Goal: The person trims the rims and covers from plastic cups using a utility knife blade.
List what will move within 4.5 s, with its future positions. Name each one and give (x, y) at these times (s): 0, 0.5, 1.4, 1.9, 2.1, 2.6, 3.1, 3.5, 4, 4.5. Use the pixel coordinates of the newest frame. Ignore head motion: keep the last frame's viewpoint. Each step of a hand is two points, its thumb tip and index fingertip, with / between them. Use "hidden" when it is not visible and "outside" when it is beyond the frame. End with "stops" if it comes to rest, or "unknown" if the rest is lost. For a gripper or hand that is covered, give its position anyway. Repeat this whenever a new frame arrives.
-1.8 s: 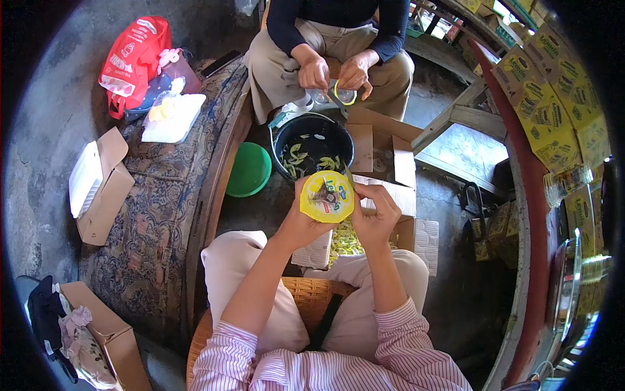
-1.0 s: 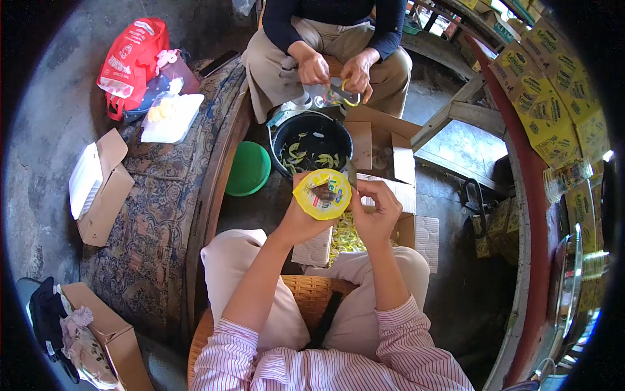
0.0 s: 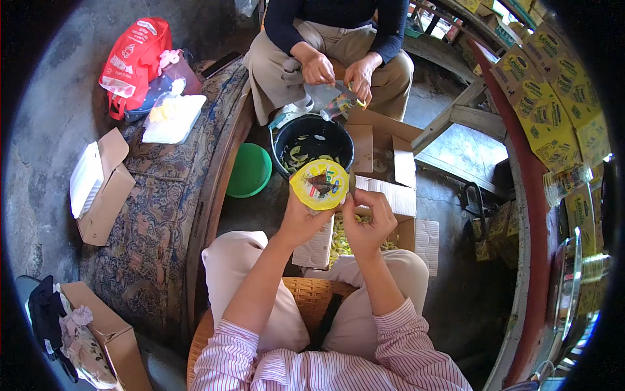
clear plastic cup with yellow lid: (320, 185) (324, 188) (326, 188) (331, 192) (327, 188) (330, 192) (326, 188) (332, 193) (326, 187) (331, 191)
left hand: (335, 203)/(329, 177) (338, 211)/(325, 176) (335, 212)/(327, 178) (338, 216)/(331, 180) (337, 207)/(332, 181) (339, 215)/(331, 179) (334, 209)/(328, 179) (338, 216)/(333, 180) (334, 209)/(327, 177) (336, 215)/(329, 178)

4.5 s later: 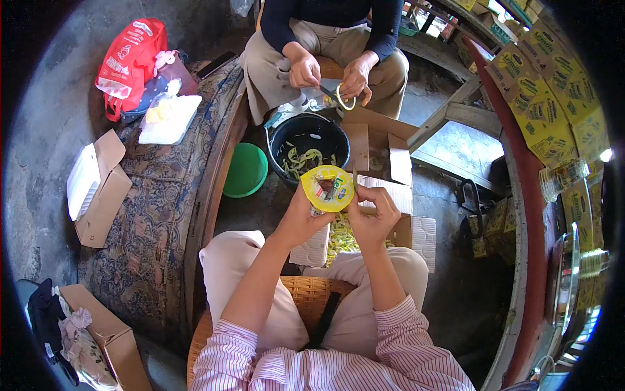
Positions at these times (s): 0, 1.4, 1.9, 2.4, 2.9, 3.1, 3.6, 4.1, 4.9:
clear plastic cup with yellow lid: (327, 190) (360, 205) (370, 210) (361, 213) (361, 199) (358, 195) (361, 198) (365, 211) (361, 203)
utility knife blade: (354, 180) (390, 201) (399, 203) (388, 203) (391, 198) stops
left hand: (332, 213)/(325, 177) (368, 230)/(367, 198) (375, 237)/(376, 201) (365, 239)/(368, 198) (370, 221)/(370, 193) (369, 218)/(370, 197) (368, 221)/(370, 197) (371, 235)/(374, 200) (366, 227)/(370, 196)
right hand: (355, 193)/(360, 188) (386, 215)/(391, 213) (396, 218)/(402, 215) (388, 216)/(391, 213) (387, 212)/(393, 208) stops

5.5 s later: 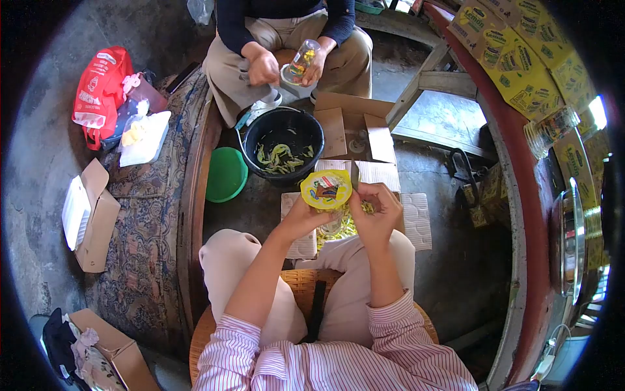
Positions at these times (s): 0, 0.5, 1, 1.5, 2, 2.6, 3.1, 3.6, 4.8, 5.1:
left hand: (334, 217)/(332, 186) (333, 206)/(327, 176) (338, 204)/(334, 178) (338, 207)/(337, 182) (337, 205)/(336, 180) (338, 209)/(337, 183) (337, 210)/(335, 180) (338, 212)/(334, 179) (338, 203)/(323, 170) (333, 200)/(331, 183)

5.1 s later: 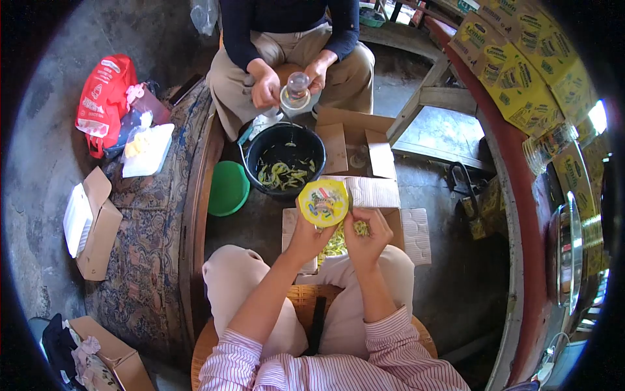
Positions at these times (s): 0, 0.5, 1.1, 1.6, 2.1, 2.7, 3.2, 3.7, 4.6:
clear plastic cup with yellow lid: (323, 203) (324, 201) (329, 205) (325, 203) (329, 204) (329, 207) (330, 211) (329, 216) (330, 207)
left hand: (335, 219)/(334, 203) (335, 217)/(336, 203) (337, 228)/(330, 198) (333, 224)/(323, 192) (338, 226)/(329, 193) (337, 229)/(325, 193) (339, 235)/(328, 196) (337, 241)/(333, 204) (337, 229)/(331, 197)

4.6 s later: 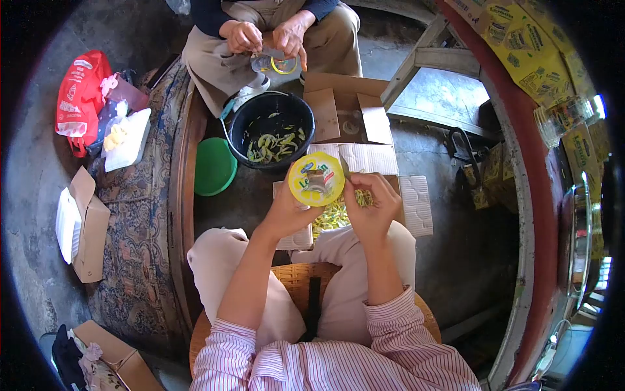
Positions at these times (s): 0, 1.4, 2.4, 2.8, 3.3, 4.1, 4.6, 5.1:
clear plastic cup with yellow lid: (316, 180) (313, 193) (313, 175) (314, 177) (316, 187) (311, 185) (311, 186) (314, 190)
left hand: (326, 204)/(317, 169) (322, 223)/(320, 178) (325, 199)/(307, 160) (323, 204)/(312, 163) (322, 213)/(314, 169) (326, 208)/(312, 170) (326, 210)/(313, 170) (327, 217)/(318, 177)

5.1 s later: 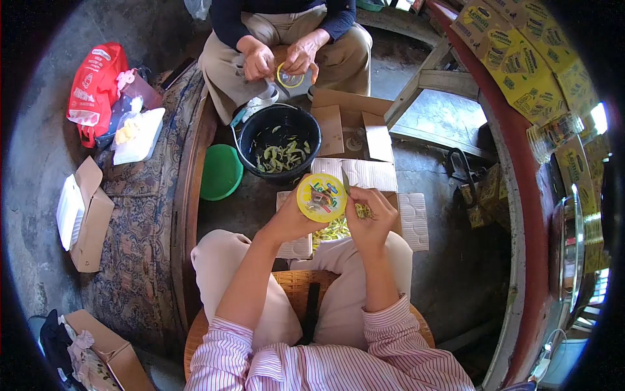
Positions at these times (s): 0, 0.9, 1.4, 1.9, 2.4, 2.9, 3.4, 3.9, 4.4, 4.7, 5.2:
clear plastic cup with yellow lid: (321, 197) (318, 201) (319, 187) (319, 188) (322, 192) (322, 194) (314, 192) (290, 189) (290, 193) (293, 195) (286, 201)
utility knife blade: (346, 182) (342, 183) (347, 182) (347, 181) (347, 181) (347, 183) (354, 180) (345, 203) (348, 201) (336, 190) (298, 201)
left hand: (332, 223)/(326, 185) (328, 226)/(325, 184) (332, 210)/(321, 173) (332, 208)/(322, 174) (328, 217)/(323, 177) (330, 219)/(326, 180) (321, 216)/(315, 174) (303, 212)/(294, 174) (307, 217)/(283, 171) (304, 214)/(278, 180) (295, 219)/(273, 184)

